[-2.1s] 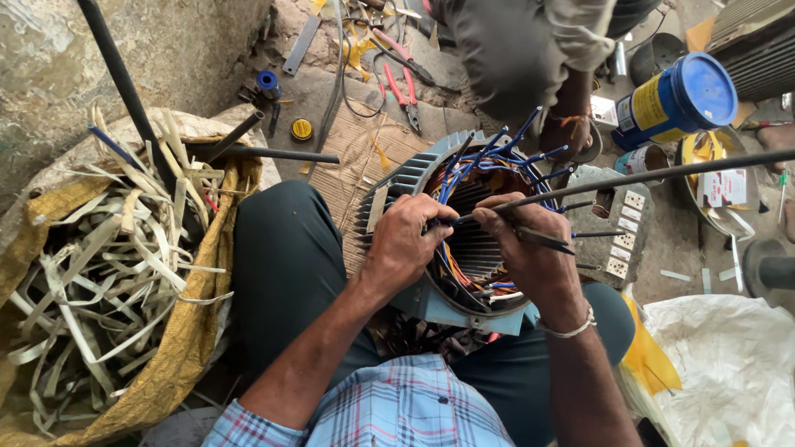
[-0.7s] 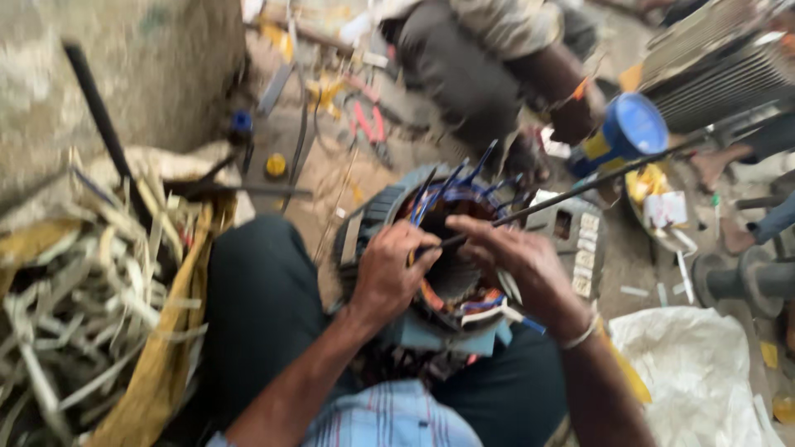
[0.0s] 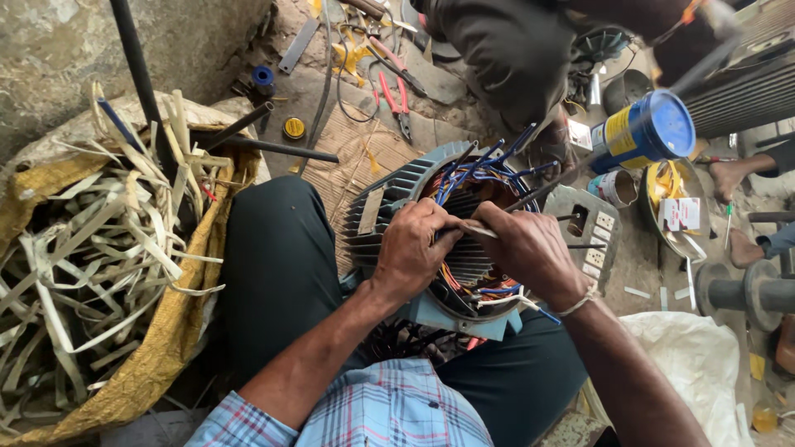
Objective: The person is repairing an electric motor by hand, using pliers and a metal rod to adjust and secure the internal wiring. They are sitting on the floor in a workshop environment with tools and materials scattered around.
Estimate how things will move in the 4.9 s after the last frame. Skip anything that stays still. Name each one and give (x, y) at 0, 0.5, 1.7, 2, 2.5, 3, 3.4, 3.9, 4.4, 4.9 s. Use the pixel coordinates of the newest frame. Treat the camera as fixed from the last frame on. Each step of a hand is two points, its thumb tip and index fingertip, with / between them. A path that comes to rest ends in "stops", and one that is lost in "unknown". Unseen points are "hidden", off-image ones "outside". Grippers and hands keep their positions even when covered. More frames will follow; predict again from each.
long thin black insulating sleeve: (596, 154) (563, 172) (586, 229) (623, 270) (580, 230) (614, 248) (575, 241) (598, 228) (600, 256) (617, 254)
dark metal scissors: (478, 228) (464, 234) (469, 250) (480, 205) (463, 228) (470, 277) (478, 200) (464, 272) (470, 201) (458, 252)
left hand: (462, 235)/(460, 225) (459, 237)/(458, 227) (456, 237)/(451, 227) (452, 237)/(450, 228) (447, 228)/(444, 221) (449, 234)/(446, 222) (445, 223)/(437, 225) (448, 234)/(443, 224) (447, 240)/(445, 226) (442, 232)/(449, 220)
right hand: (470, 228)/(487, 227) (477, 230)/(474, 226) (487, 256)/(474, 227) (470, 226)/(489, 234) (477, 240)/(461, 213) (488, 247)/(467, 219) (464, 230)/(472, 237) (483, 236)/(464, 213) (463, 224)/(487, 237) (474, 245)/(465, 226)

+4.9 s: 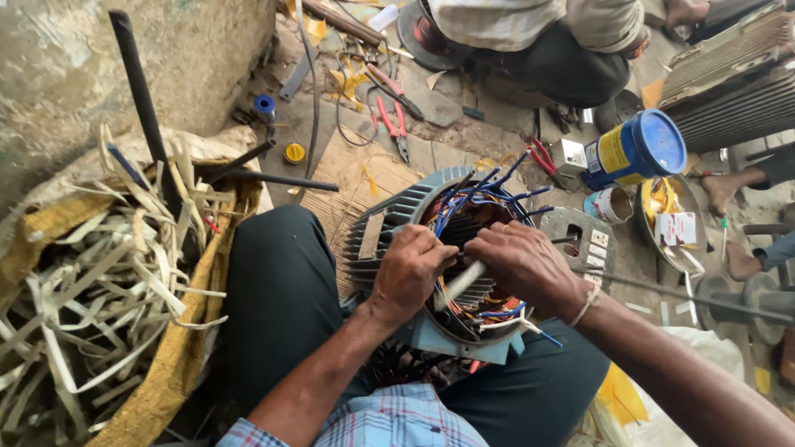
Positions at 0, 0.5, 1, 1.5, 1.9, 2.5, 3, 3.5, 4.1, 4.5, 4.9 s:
long thin black insulating sleeve: (627, 283) (649, 241) (437, 229) (301, 149) (301, 169) (333, 200) (320, 197) (345, 169) (613, 282) (680, 246) (652, 222)
dark metal scissors: (465, 281) (616, 233) (464, 343) (434, 342) (433, 339) (433, 297) (428, 295) (437, 354) (576, 329) (588, 244) (572, 218)
left hand: (448, 260)/(455, 249) (466, 278)/(470, 253) (457, 242)/(449, 237) (432, 239)/(431, 235) (432, 245)/(433, 240) (420, 250)/(419, 246) (406, 246)/(405, 239) (424, 274)/(421, 263) (508, 289)/(514, 274) (486, 199)/(490, 159) (493, 172)/(498, 168)
right hand: (481, 273)/(472, 254) (554, 240)/(540, 233) (448, 385)/(438, 347) (424, 407)/(419, 351) (424, 399)/(414, 348) (423, 332)/(416, 289) (413, 327)/(406, 291) (421, 401)/(428, 352) (531, 288)/(532, 277) (547, 204)/(545, 197) (529, 179)/(528, 173)

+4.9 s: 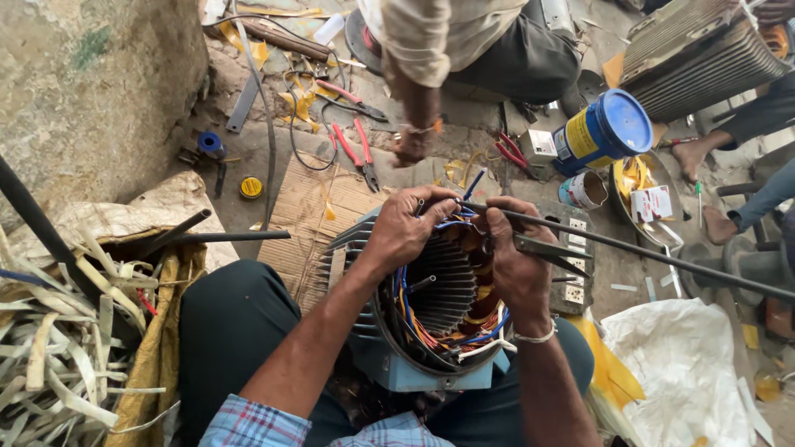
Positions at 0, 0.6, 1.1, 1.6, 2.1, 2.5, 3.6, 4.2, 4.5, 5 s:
long thin black insulating sleeve: (627, 248) (628, 223) (586, 93) (587, 112) (578, 88) (581, 98) (541, 73) (540, 113) (512, 88) (555, 79)
dark metal scissors: (543, 250) (535, 237) (501, 200) (507, 205) (498, 194) (488, 192) (463, 201) (471, 196) (447, 197) (457, 228)
left hand: (453, 204)/(459, 198) (453, 205)/(458, 201) (446, 204)/(452, 195) (437, 206)/(443, 203) (442, 209)/(448, 201) (444, 211)/(448, 201) (442, 216)/(443, 203) (445, 216)/(446, 205) (440, 216)/(437, 204) (447, 220)/(445, 207)
right hand: (491, 211)/(490, 203) (482, 203)/(480, 193) (467, 186)/(466, 187) (473, 188)/(466, 191) (467, 183)/(470, 192) (458, 183)/(469, 190) (447, 199)/(452, 190) (453, 199)/(465, 194) (441, 201)/(456, 208) (468, 222)/(451, 183)

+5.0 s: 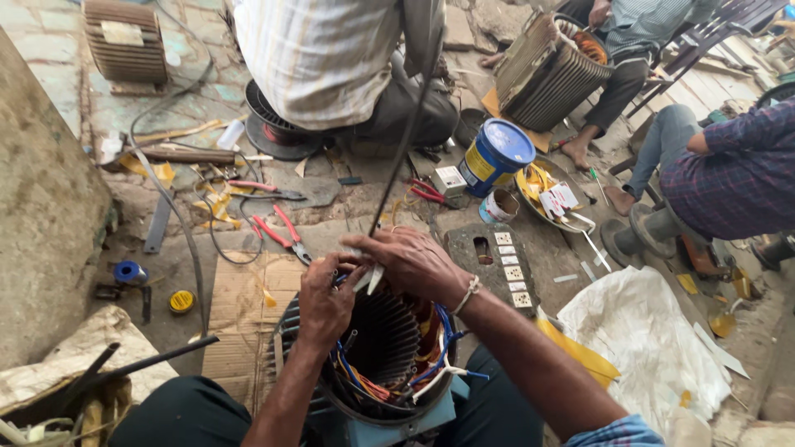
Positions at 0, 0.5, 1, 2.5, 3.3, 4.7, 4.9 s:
long thin black insulating sleeve: (407, 134) (410, 121) (402, 134) (382, 144) (409, 143) (404, 153) (411, 150)
dark metal scissors: (371, 274) (353, 254) (356, 267) (337, 265) (381, 250) (373, 256) (373, 256)
right hand: (380, 266)/(353, 237) (365, 253)/(375, 248) (372, 259)/(365, 251) (369, 264)/(375, 256) (381, 256)/(360, 252) (362, 271)/(357, 263) (359, 269)/(354, 260)

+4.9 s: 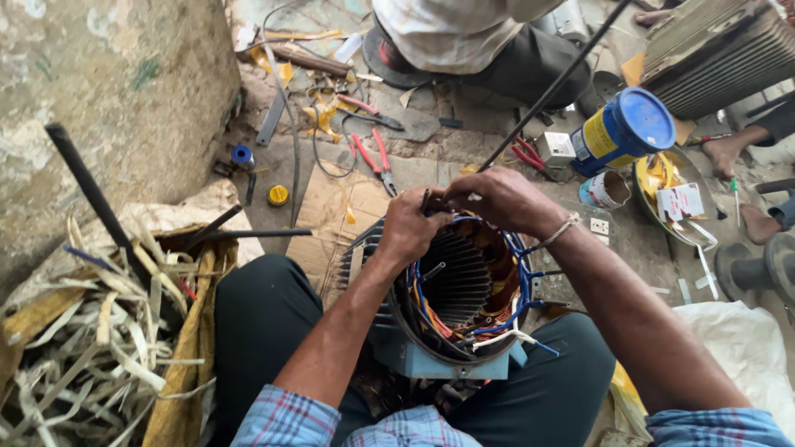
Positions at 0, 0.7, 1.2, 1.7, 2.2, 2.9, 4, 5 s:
long thin black insulating sleeve: (553, 89) (542, 115) (537, 112) (427, 139) (343, 144) (338, 142) (534, 130) (695, 240)
dark metal scissors: (472, 197) (513, 262) (479, 262) (476, 272) (469, 263) (456, 242) hidden hidden
left hand: (456, 214)/(458, 196) (467, 204)/(460, 193) (473, 206)/(466, 196) (453, 188)/(447, 188) (447, 199)/(438, 199) (442, 201)/(435, 193) (549, 247)/(532, 247) (539, 233)/(533, 220)
right hand: (454, 206)/(451, 196) (480, 263)/(473, 252) (462, 286)/(468, 260) (459, 315)/(459, 275) (468, 314)/(445, 279) (447, 278)/(434, 242) (518, 433)/(520, 442) (677, 243)/(658, 237)

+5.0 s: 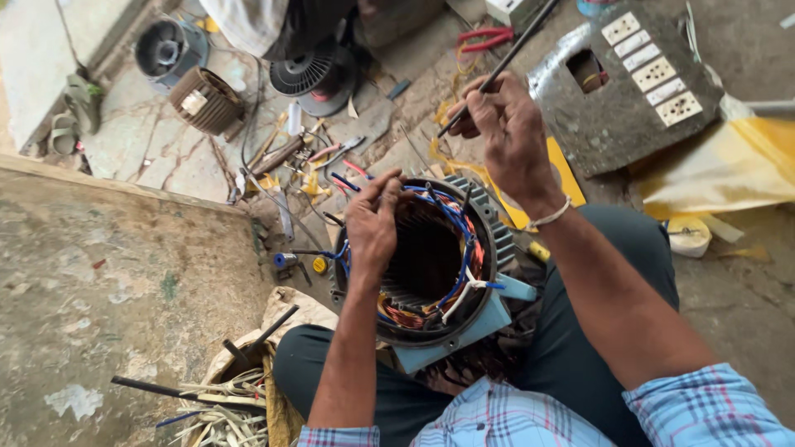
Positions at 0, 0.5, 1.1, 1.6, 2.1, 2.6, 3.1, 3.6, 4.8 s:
long thin black insulating sleeve: (503, 62) (491, 86) (485, 40) (450, 43) (419, 42) (383, 40) (367, 29) (359, 86) (390, 88)
left hand: (397, 183)/(398, 169) (398, 175)/(403, 167) (387, 177)/(393, 165) (380, 182)/(381, 167) (379, 179)/(379, 169) (383, 183)/(379, 167) (381, 186)/(376, 174) (371, 185)/(369, 177) (358, 192)/(354, 184)
right hand: (474, 93)/(468, 97) (444, 111)/(456, 99) (391, 157)/(396, 145) (380, 157)/(382, 146) (367, 167)/(364, 158) (352, 165)/(370, 156) (359, 163)/(388, 164) (376, 168)/(403, 166) (374, 175)/(387, 162)

